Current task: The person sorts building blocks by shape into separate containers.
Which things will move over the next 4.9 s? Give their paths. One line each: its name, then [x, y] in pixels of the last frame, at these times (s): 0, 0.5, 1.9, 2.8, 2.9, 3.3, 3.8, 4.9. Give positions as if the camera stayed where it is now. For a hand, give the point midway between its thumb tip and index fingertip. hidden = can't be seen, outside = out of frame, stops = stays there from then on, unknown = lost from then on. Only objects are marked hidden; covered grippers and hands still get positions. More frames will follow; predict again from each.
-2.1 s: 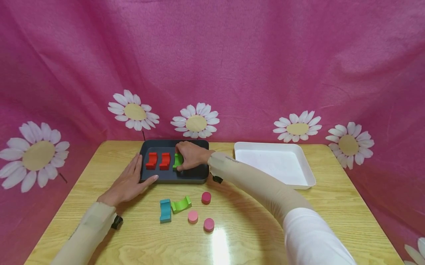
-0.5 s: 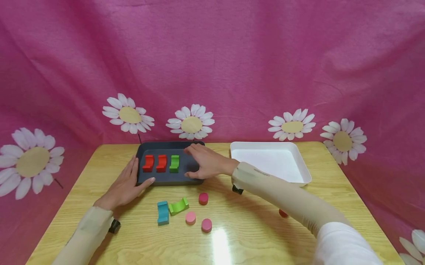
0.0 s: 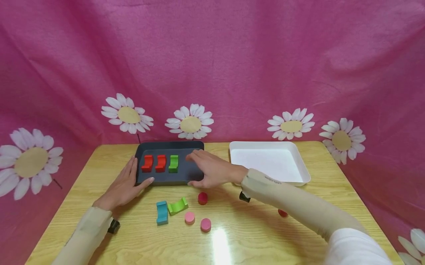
blue arch block: [162, 213] [162, 213] [162, 213] [162, 213] [162, 213] [160, 215] [159, 220] [172, 205]
right hand: [191, 170] [185, 184] [163, 208] [166, 210] [165, 210] [165, 213] [162, 216] [174, 202]

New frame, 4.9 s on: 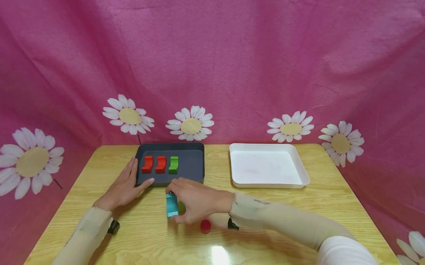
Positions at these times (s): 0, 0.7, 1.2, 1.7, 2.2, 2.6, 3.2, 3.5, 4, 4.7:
blue arch block: [172, 205] [181, 176] [185, 163] stops
right hand: [174, 203] [184, 175] [188, 163] [188, 162] [189, 163] [189, 164] [189, 164] [189, 164] [187, 160] [185, 171]

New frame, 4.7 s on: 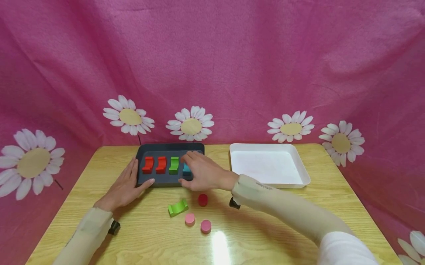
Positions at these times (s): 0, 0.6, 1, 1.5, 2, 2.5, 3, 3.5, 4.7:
lime green arch block: [178, 208] [178, 208] [178, 208] [177, 208] [177, 208] [176, 207] [176, 206] [177, 207] [190, 176]
right hand: [185, 171] [186, 192] [186, 205] [189, 201] [186, 198] [181, 204] [182, 206] [183, 206] [193, 176]

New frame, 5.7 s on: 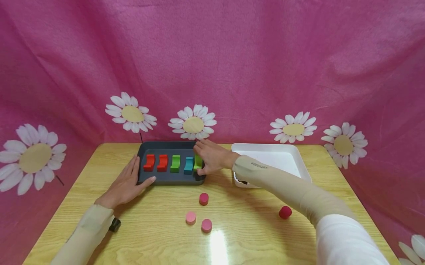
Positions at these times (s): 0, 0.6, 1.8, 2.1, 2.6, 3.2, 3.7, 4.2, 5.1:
right hand: [200, 161] [200, 161] [199, 160] [202, 160] [212, 160] [229, 161] [252, 162] [273, 164] [296, 168]

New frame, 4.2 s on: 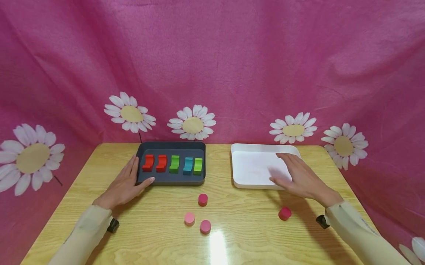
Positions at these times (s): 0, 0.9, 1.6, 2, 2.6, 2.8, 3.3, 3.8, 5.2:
right hand: [273, 164] [296, 169] stops

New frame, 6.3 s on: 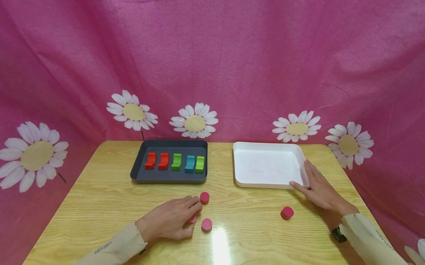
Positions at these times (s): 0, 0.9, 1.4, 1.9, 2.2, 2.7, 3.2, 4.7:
light pink cylinder block: [193, 218] [193, 212] [211, 187] [234, 167] [242, 163] [248, 164] stops
left hand: [201, 214] [205, 207] [218, 184] [238, 164] [247, 160] [253, 163] [251, 165] [251, 165]

